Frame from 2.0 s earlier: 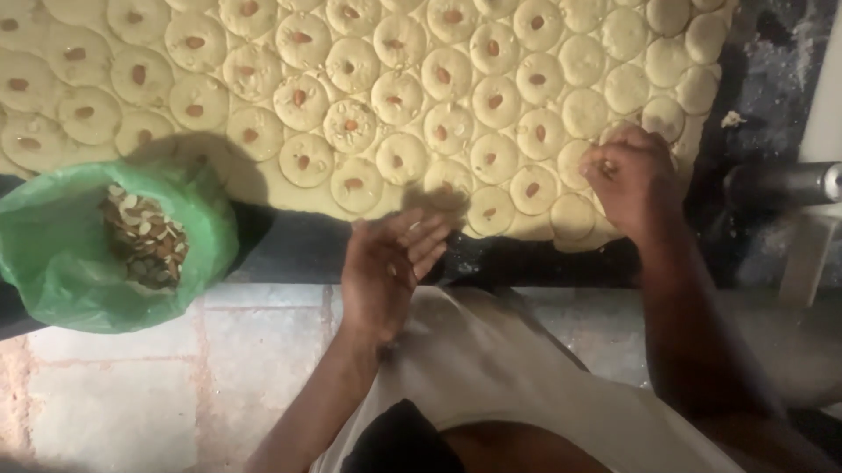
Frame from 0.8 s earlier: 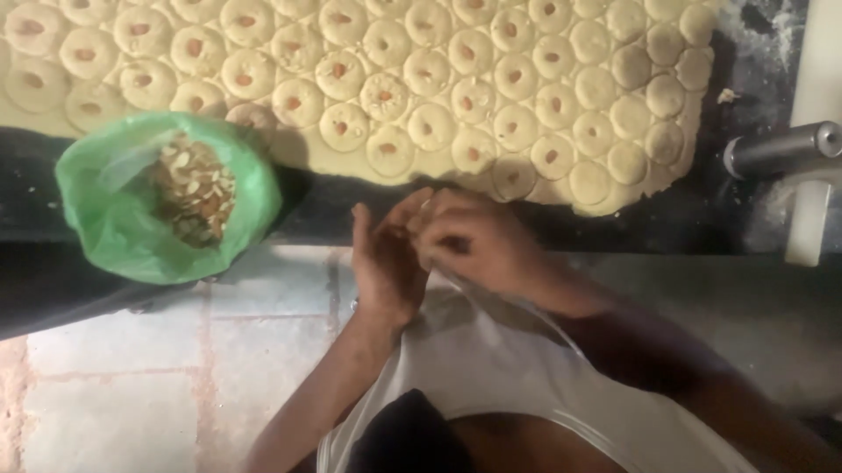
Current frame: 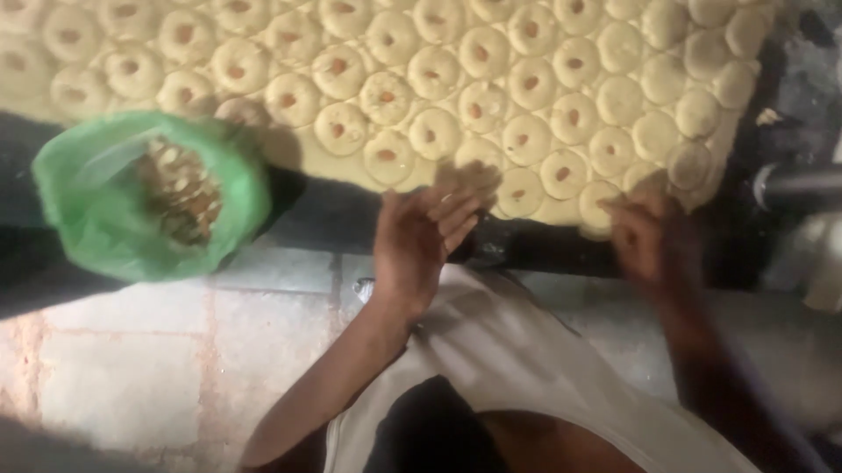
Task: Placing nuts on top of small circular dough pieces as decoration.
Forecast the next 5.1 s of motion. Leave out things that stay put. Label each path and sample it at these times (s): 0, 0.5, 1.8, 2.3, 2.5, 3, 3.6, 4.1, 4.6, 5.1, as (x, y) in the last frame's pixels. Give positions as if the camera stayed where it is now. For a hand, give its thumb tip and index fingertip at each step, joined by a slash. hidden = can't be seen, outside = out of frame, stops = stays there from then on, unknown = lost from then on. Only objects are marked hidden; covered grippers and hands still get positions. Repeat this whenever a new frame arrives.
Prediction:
handful of almond slices: hidden hidden hidden hidden hidden (269, 99) (317, 153) (328, 164) (326, 174) (339, 184)
almond slice: (603, 205) hidden hidden hidden hidden hidden hidden (607, 155) stops
left hand: (394, 187)/(458, 183) (105, 179)/(119, 149) (144, 66)/(168, 80) (134, 64)/(143, 65) (123, 48)/(138, 47) (221, 93)/(233, 79) (250, 137)/(303, 94) (265, 140)/(321, 105) (269, 142)/(327, 116) (306, 154)/(352, 151)
right hand: (621, 215)/(622, 207) (605, 187)/(605, 174) (546, 158)/(542, 145) unknown

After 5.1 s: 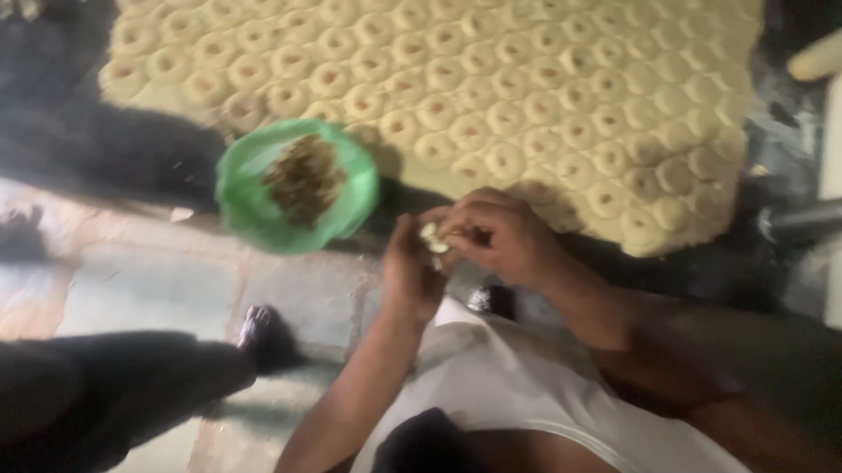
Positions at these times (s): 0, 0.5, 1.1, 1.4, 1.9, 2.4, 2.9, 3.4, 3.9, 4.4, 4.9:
handful of almond slices: (433, 240) (472, 243) (507, 244) (509, 252) (501, 272) (537, 256) (534, 246) (521, 247) (512, 268) (529, 258) (525, 246)
left hand: (407, 215)/(446, 214) (440, 218)/(480, 214) (470, 225)/(508, 220) (473, 227)/(517, 222) (471, 238)/(507, 244) (513, 228)/(546, 236) (505, 219)/(539, 220) (486, 221)/(527, 218) (488, 237)/(526, 238) (497, 226)/(535, 227) (490, 221)/(526, 217)
right hand: (459, 236)/(456, 226) (643, 181)/(645, 174) (664, 157)/(671, 160) (610, 191)/(615, 186) (507, 265)/(502, 253) (592, 185)/(592, 181) (655, 110)/(669, 106) (609, 142)/(613, 136) (534, 263)/(528, 251) (646, 111)/(652, 107) (666, 70)/(665, 70)

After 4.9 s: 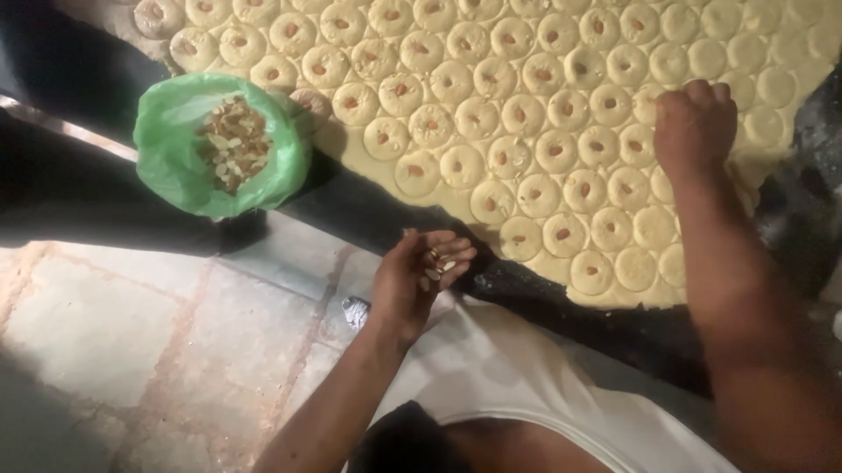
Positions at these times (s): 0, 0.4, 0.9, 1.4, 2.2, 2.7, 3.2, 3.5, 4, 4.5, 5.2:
handful of almond slices: (437, 265) (427, 265) (408, 274) (425, 267) (428, 256) (405, 254) (400, 262) (404, 248) (427, 251) (438, 252) (411, 248)
left hand: (409, 229)/(448, 235) (398, 227)/(440, 232) (383, 235)/(421, 245) (408, 229)/(444, 239) (403, 224)/(440, 228) (365, 216)/(422, 217) (377, 218)/(422, 227) (382, 214)/(428, 228) (393, 221)/(438, 224) (397, 221)/(448, 220) (375, 218)/(432, 223)
right hand: (665, 114)/(664, 113) (658, 133)/(646, 124) (417, 291)/(406, 270) (504, 216)/(509, 210) (685, 83)/(674, 78) (463, 245)/(454, 228) (402, 267)/(397, 257) (519, 192)/(523, 187) (705, 67)/(717, 66) (671, 86)/(688, 73) (408, 284)/(409, 274)

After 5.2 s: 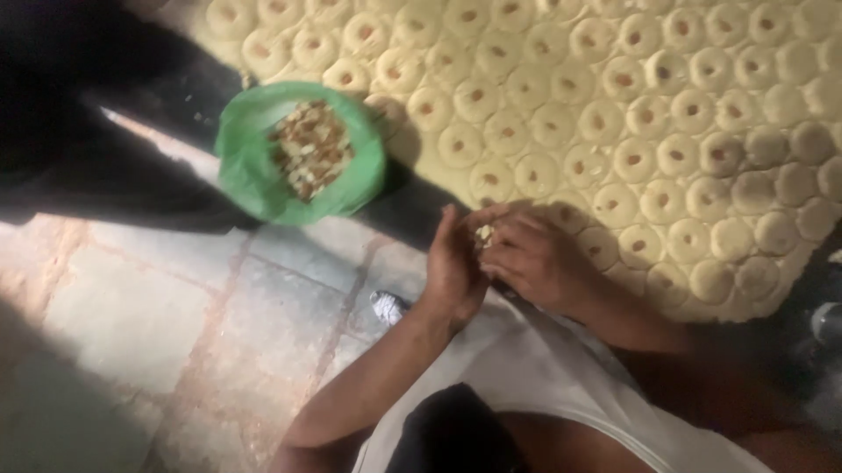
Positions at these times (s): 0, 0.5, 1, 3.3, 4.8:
handful of almond slices: (484, 235) (495, 238) (504, 235) (499, 235) (514, 247)
left hand: (449, 205)/(505, 210) (467, 207)/(511, 218) (465, 205)/(510, 209) (462, 210)/(507, 209) (477, 218)/(526, 218)
right hand: (487, 271)/(489, 260) (766, 37)/(764, 39) (776, 3)/outside unknown

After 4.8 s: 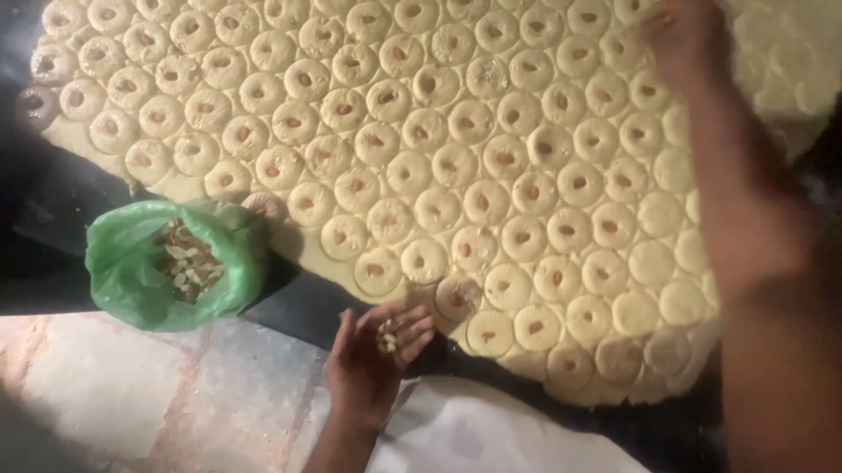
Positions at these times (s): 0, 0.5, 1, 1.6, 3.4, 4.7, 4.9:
handful of almond slices: (387, 338) (399, 336) (390, 312) (374, 316) (404, 292) (373, 348) (391, 340)
left hand: (347, 313)/(401, 305) (353, 316)/(406, 301) (346, 285)/(407, 274) (340, 295)/(390, 291) (347, 270)/(415, 256) (334, 299)/(396, 318) (358, 289)/(419, 311)

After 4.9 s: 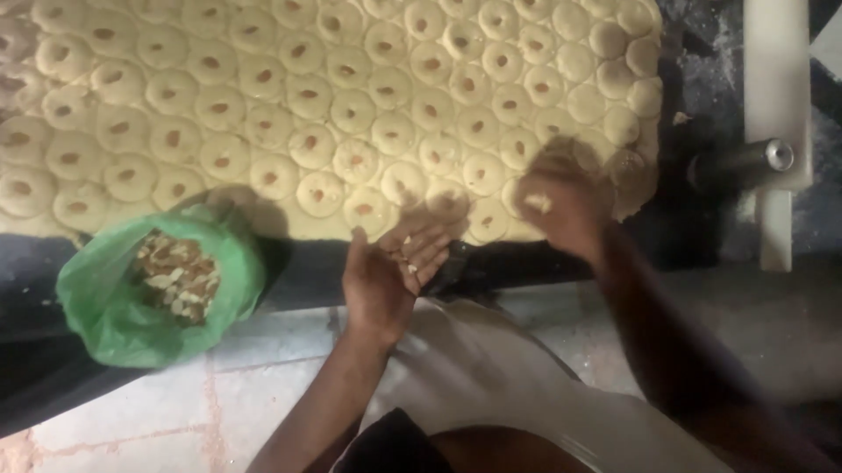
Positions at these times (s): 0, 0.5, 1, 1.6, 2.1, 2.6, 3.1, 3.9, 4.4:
handful of almond slices: (408, 258) (441, 235) (416, 248) (356, 284) hidden hidden hidden hidden hidden
left hand: (356, 225)/(421, 221) (389, 204)/(452, 199) (353, 225)/(427, 206) (300, 264)/(362, 244) (351, 288)/(410, 251) (292, 315)/(326, 252) (334, 274)/(313, 248) (339, 277)/(301, 251) (300, 303)/(280, 283)
right hand: (519, 208)/(521, 198) (612, 147)/(616, 143) (666, 120)/(655, 115) (542, 225)/(542, 218) (442, 259)/(401, 279) (503, 236)/(488, 249) (610, 187)/(604, 172) (600, 219)/(617, 176) (602, 215)/(625, 172)

